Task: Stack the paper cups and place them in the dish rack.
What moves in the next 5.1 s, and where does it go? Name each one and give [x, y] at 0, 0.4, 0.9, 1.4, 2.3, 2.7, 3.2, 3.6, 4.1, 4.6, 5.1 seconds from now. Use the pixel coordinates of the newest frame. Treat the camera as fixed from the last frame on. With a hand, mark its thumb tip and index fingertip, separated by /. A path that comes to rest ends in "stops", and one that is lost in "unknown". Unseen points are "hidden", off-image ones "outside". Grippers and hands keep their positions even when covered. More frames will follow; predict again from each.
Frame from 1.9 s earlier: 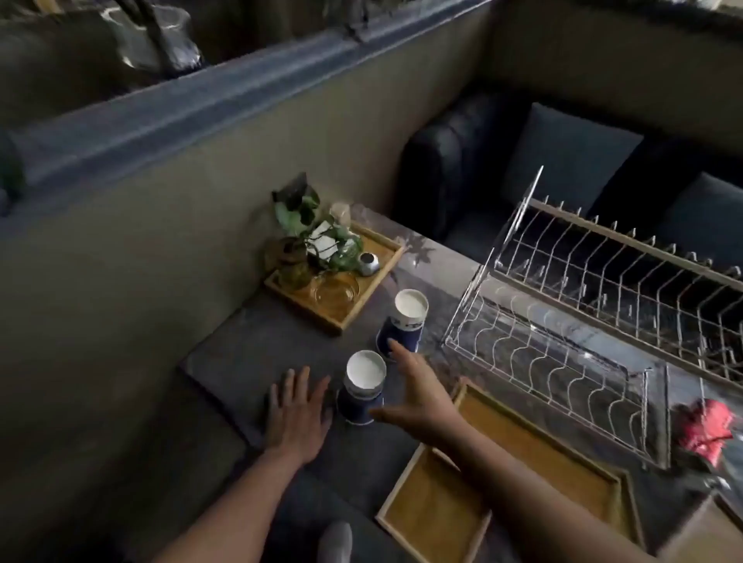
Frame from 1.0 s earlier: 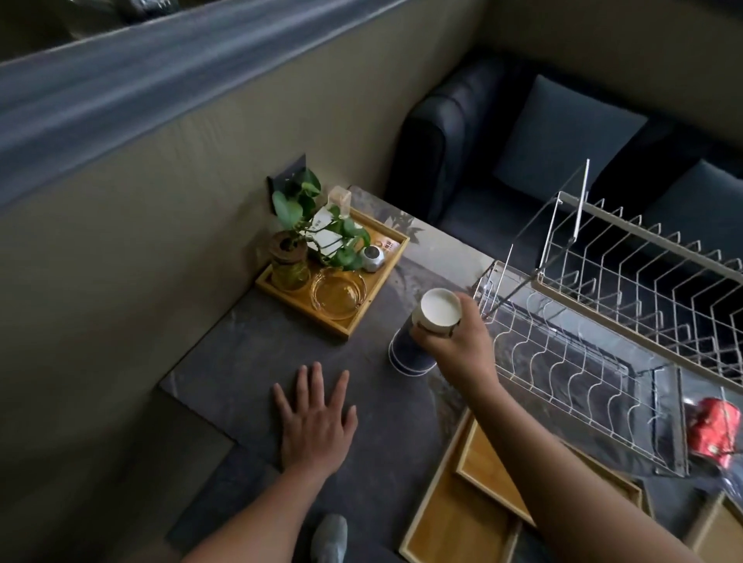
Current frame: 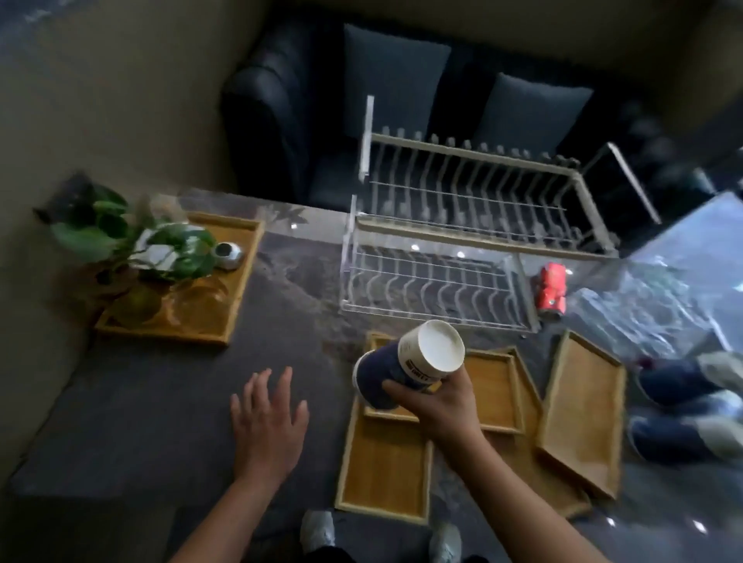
blue paper cup: [406, 364] [588, 435] [606, 401] [609, 389] [600, 380] [610, 386] [634, 395] hidden hidden hidden hidden
purple-blue paper cup: [685, 439] [685, 439] [691, 441] outside [685, 380] [729, 396] [664, 390] [634, 383] [600, 368] [603, 368] [628, 376]
blue patterned paper cup: [711, 405] [711, 405] [711, 405] [711, 405] [711, 405] [711, 405] [711, 405] [711, 405] [687, 389] [688, 396] [704, 393]
left hand: [301, 407]/[285, 376] [583, 502]/[556, 400] [612, 455]/[596, 394] [611, 440]/[603, 384] [607, 425]/[589, 368] [614, 433]/[602, 376] [663, 432]/[643, 357] [669, 412]/[622, 332] [622, 380]/[590, 337] [640, 382]/[591, 341] [672, 398]/[644, 344]
right hand: [385, 394]/[420, 348] [571, 451]/[594, 421] [704, 448]/outside outside [693, 380]/[724, 375] outside [727, 391]/[709, 387] [695, 391]/[662, 383] [721, 382]/[731, 404] [704, 380]/[701, 404] [724, 394]/[686, 386]

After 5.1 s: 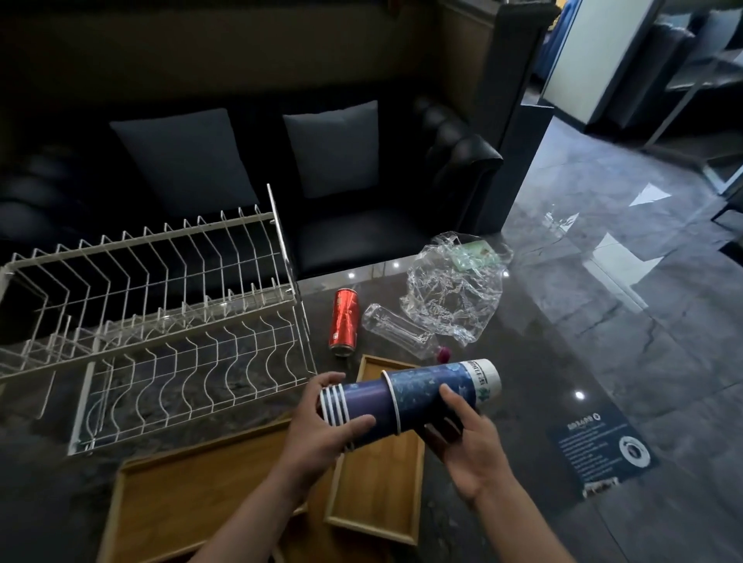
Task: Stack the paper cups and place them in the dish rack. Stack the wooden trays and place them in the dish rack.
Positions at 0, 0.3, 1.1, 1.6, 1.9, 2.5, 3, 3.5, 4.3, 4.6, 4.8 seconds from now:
blue patterned paper cup: [441, 392] [409, 399] [353, 399] [209, 310] [105, 252] outside outside outside stops
left hand: [374, 430]/[347, 377] [383, 435]/[349, 367] [308, 430]/[287, 382] [80, 522]/[69, 505] [86, 520]/[74, 501] [86, 517]/[82, 506] [81, 516]/[81, 505] [88, 519]/[70, 500] outside/[189, 560] outside outside
right hand: [437, 396]/[434, 388] [418, 399]/[416, 384] [363, 393]/[370, 371] [238, 306]/[253, 282] [122, 245]/[152, 230] outside/[26, 226] outside/[0, 248] outside/[26, 238] [332, 503]/[341, 485] [304, 485]/[307, 485] [267, 485]/[288, 494]

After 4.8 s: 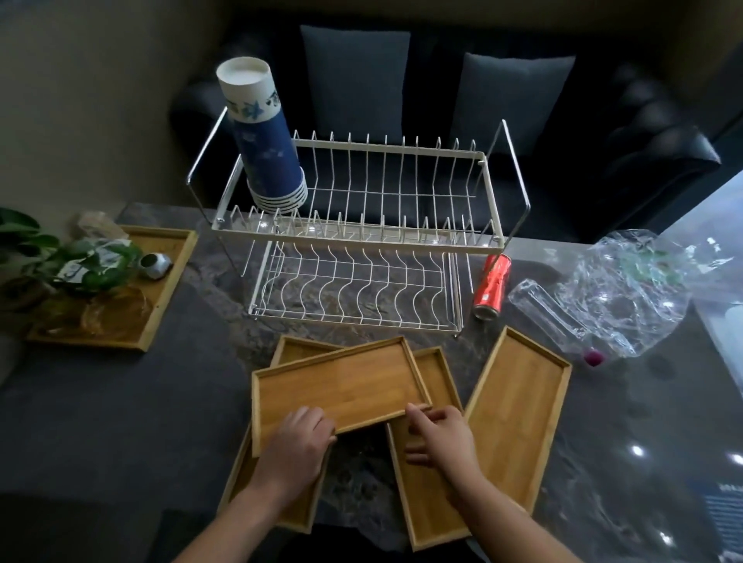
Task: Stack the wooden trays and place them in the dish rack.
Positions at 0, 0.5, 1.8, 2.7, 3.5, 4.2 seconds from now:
wooden tray: [339, 391] [325, 419] [293, 430] [279, 422] stops
wooden tray: [430, 464] [430, 464] [430, 464] [430, 464] [453, 463] [475, 393]
wooden tray: [513, 418] [513, 418] [513, 418] [513, 418] [503, 417] [432, 439]
left hand: [329, 440]/[329, 439] [312, 422]/[304, 399] [250, 414]/[247, 405] [245, 418]/[233, 401] [391, 425]/[373, 408] [388, 411]/[392, 427]
right hand: [407, 406]/[419, 421] [375, 405]/[376, 409] [330, 405]/[338, 395] [332, 403]/[343, 384] [533, 438]/[538, 437] [469, 429]/[463, 423]

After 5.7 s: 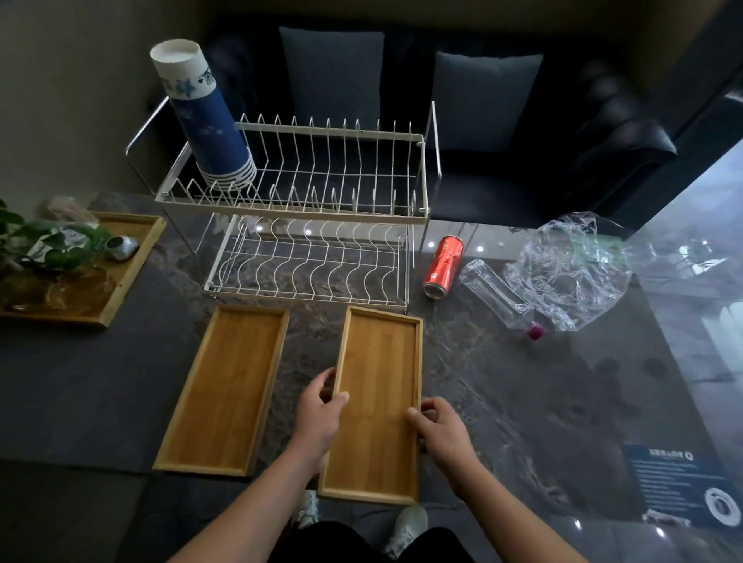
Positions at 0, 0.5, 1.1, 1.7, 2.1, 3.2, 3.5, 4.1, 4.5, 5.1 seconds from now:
wooden tray: [375, 402] [329, 403] [210, 385] [217, 379] [216, 381] [221, 378] [224, 377] [222, 372] [213, 382] [216, 339]
left hand: [343, 390]/[335, 367] [296, 384]/[287, 359] [188, 368]/[197, 352] [193, 367]/[194, 349] [191, 367]/[190, 347] [200, 382]/[200, 367] [198, 382]/[204, 377] [206, 384]/[203, 378] [196, 391]/[195, 376] [198, 351]/[205, 336]
right hand: [410, 406]/[411, 410] [365, 407]/[369, 401] [246, 388]/[255, 384] [251, 378]/[266, 369] [251, 391]/[267, 376] [246, 389]/[259, 386] [251, 391]/[264, 385] [248, 391]/[254, 382] [239, 402]/[254, 381] [239, 349]/[266, 333]

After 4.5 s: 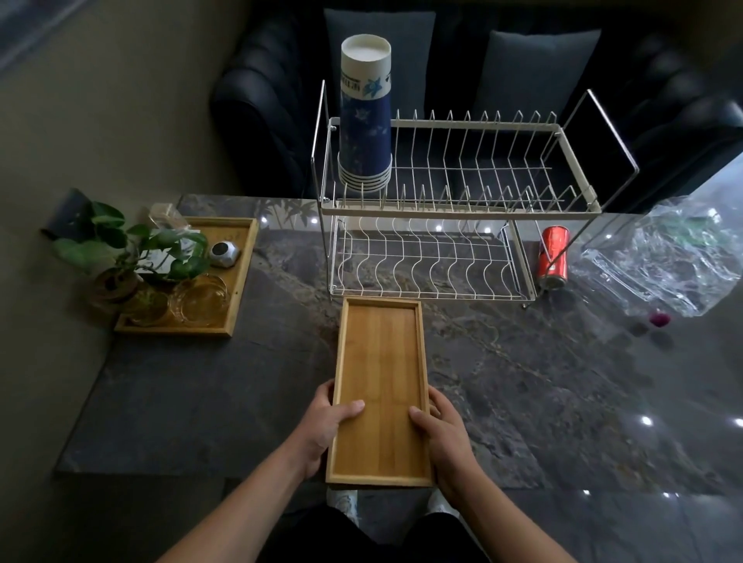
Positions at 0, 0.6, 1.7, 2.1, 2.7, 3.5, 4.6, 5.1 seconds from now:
wooden tray: [381, 389] [395, 347] [396, 246] [392, 248] [393, 245] [396, 242] stops
left hand: [367, 399]/[342, 382] [376, 360]/[362, 343] [382, 248]/[370, 246] [380, 249]/[357, 257] [380, 255]/[357, 239] [382, 252]/[368, 238] [380, 251]/[360, 236] [380, 311]/[370, 279]
right hand: [411, 408]/[415, 385] [419, 356]/[437, 338] [414, 249]/[427, 240] [412, 248]/[423, 235] [411, 252]/[420, 239] [415, 253]/[422, 251] [414, 247]/[418, 246] [443, 268]/[444, 261]

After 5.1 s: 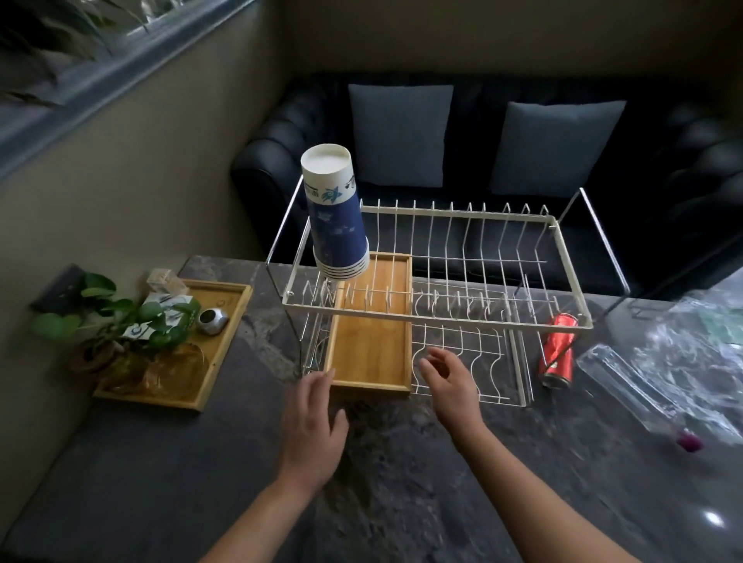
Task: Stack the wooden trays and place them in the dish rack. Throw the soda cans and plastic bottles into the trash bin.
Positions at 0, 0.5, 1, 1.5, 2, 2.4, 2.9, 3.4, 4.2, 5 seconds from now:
red soda can: [558, 349] [558, 349] [558, 349] [565, 342] [586, 390] [626, 458] outside outside outside [736, 522]
clear plastic bottle: [635, 394] [635, 394] [635, 394] [638, 386] [671, 435] [720, 505] outside outside outside outside
left hand: [343, 412]/[335, 374] [475, 488]/[480, 450] [602, 436]/[592, 413] [591, 379]/[559, 339] [620, 428]/[570, 394] [666, 507]/[613, 457] outside/[720, 542] outside outside outside/[733, 509]
right hand: [421, 363]/[425, 353] [535, 457]/[531, 448] [669, 435]/[672, 415] [658, 431]/[663, 408] [692, 480]/[692, 446] outside/[740, 514] outside outside outside outside

